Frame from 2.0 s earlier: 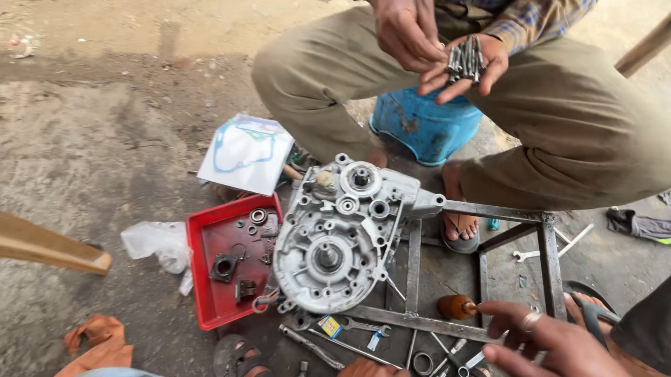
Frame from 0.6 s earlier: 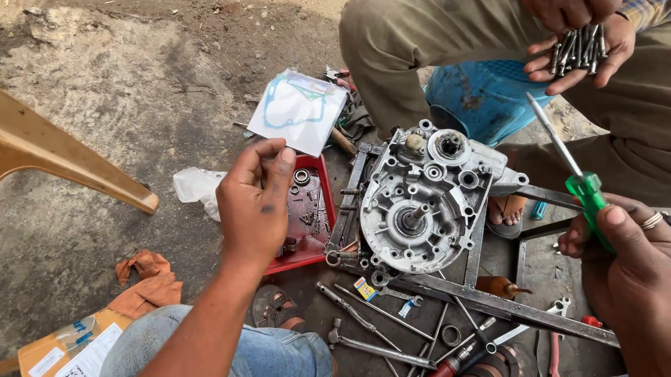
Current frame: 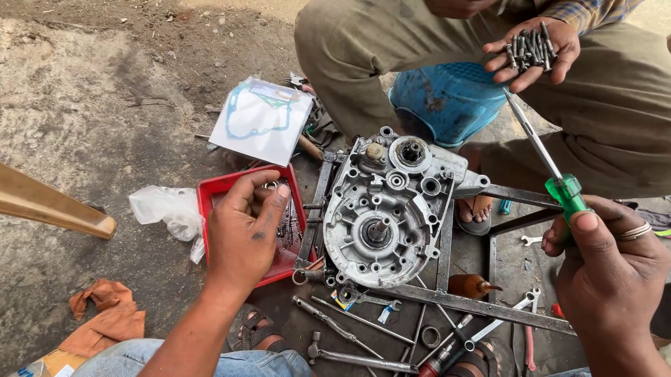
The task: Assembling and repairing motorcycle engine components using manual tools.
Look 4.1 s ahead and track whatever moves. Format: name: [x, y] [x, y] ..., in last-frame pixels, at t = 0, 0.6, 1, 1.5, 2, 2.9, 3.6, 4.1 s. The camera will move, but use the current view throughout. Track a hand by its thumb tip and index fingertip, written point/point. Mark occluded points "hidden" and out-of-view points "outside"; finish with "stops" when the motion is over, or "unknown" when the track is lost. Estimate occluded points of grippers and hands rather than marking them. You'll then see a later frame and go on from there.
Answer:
green-handled screwdriver: [561, 182] [601, 167] [571, 177] [564, 177] [567, 186] [638, 171] [624, 169] [622, 172]
left hand: [283, 189]/[277, 177] [268, 192]/[270, 182] [246, 188]/[253, 180] [219, 179]/[226, 173] [302, 263]/[296, 249] [336, 282]/[327, 270] [330, 281]/[329, 263] [334, 282]/[331, 267]
right hand: [584, 215]/[567, 209] [630, 203]/[613, 208] [595, 211]/[580, 211] [586, 214]/[579, 214] [587, 221]/[586, 208] [668, 216]/[643, 214] [653, 219]/[634, 216] [645, 220]/[626, 214]

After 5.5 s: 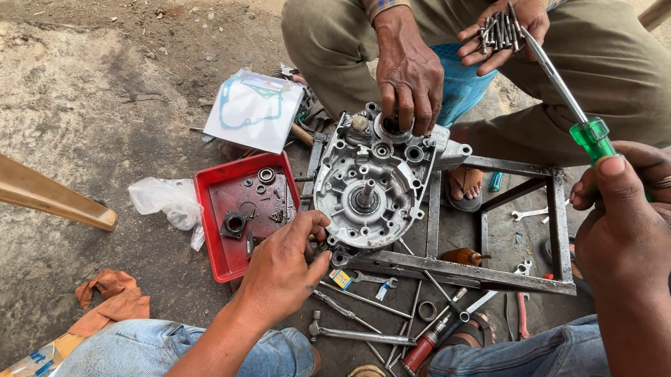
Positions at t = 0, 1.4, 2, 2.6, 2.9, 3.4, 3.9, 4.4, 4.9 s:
green-handled screwdriver: [586, 126] [443, 197] [345, 187] [343, 189] [342, 189] [343, 173] [340, 169] [332, 186] [333, 190]
left hand: [329, 257]/[323, 223] [322, 211]/[305, 165] [354, 208]/[362, 193] [352, 210]/[353, 198] [350, 211]/[351, 200] [355, 204]/[340, 193] [359, 202]/[355, 191] [353, 203]/[356, 186] [356, 206]/[354, 198]
right hand: [609, 161]/[604, 168] [481, 208]/[488, 176] [369, 181]/[373, 160] [356, 195]/[340, 178] [376, 190]/[347, 171] [346, 192]/[386, 157] [349, 174]/[398, 150] [336, 179]/[389, 145] [340, 183]/[405, 159]

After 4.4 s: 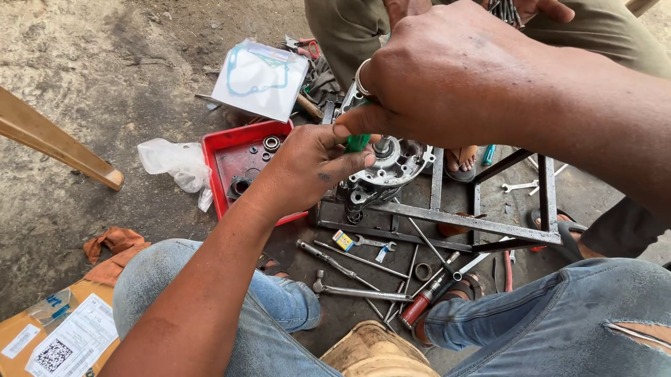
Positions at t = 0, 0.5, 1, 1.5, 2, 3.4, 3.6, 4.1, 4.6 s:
green-handled screwdriver: [356, 142] [356, 147] [357, 150] [356, 152] [365, 147] [482, 66] [481, 70] [473, 76] [472, 79]
left hand: [375, 160]/[376, 146] [376, 164]/[373, 159] [377, 168]/[373, 166] [376, 170]/[380, 154] [375, 169]/[380, 155] [492, 85]/[481, 81] [487, 92]/[480, 83] [480, 98]/[470, 81] [490, 92]/[491, 67]
right hand: [364, 132]/[413, 104] [368, 136]/[429, 116] [368, 142]/[422, 122] [367, 143]/[421, 121] [385, 159]/[373, 129] [502, 70]/[489, 22] [501, 75]/[485, 41] [501, 78]/[477, 50] [469, 70]/[503, 40]

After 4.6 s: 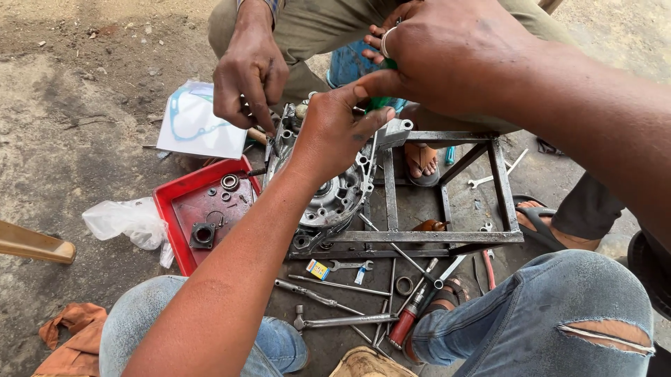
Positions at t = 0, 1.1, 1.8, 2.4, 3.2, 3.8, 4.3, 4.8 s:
left hand: [396, 112]/[394, 86] [385, 113]/[375, 111] [390, 112]/[377, 109] [388, 111]/[379, 109] [389, 112]/[374, 113] [387, 111]/[379, 104] [389, 107]/[378, 102] [388, 105]/[373, 102]
right hand: [372, 94]/[399, 60] [359, 91]/[409, 68] [363, 76]/[408, 63] [375, 75]/[403, 52] [371, 75]/[413, 61] [368, 76]/[403, 60] [372, 75]/[378, 52] [381, 77]/[386, 62]

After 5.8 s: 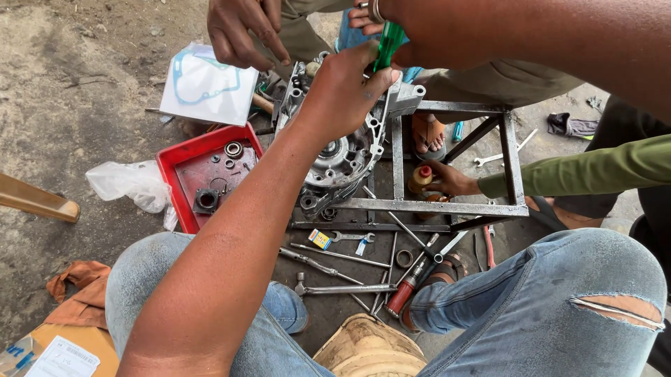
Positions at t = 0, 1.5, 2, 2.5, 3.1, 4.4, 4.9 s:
green-handled screwdriver: [383, 59] [371, 32] [286, 8] [283, 21] [286, 21] [289, 14] hidden
left hand: [395, 74]/[379, 74] [388, 53]/[375, 38] [293, 17]/[290, 5] [297, 33]/[291, 9] [302, 28]/[292, 3] [304, 21]/[296, 15] unknown
right hand: [393, 68]/[396, 37] [378, 45]/[381, 22] unknown

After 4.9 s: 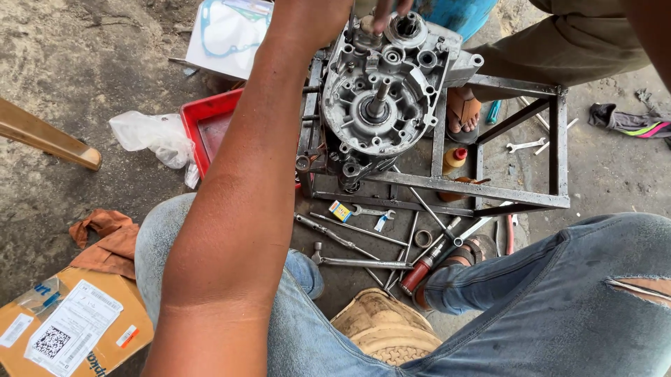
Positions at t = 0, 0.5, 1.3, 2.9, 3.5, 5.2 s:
green-handled screwdriver: hidden hidden outside outside [346, 2] [336, 22]
right hand: [458, 108]/[407, 121] [416, 156]/[371, 153] [351, 109]/[326, 98] outside outside unknown

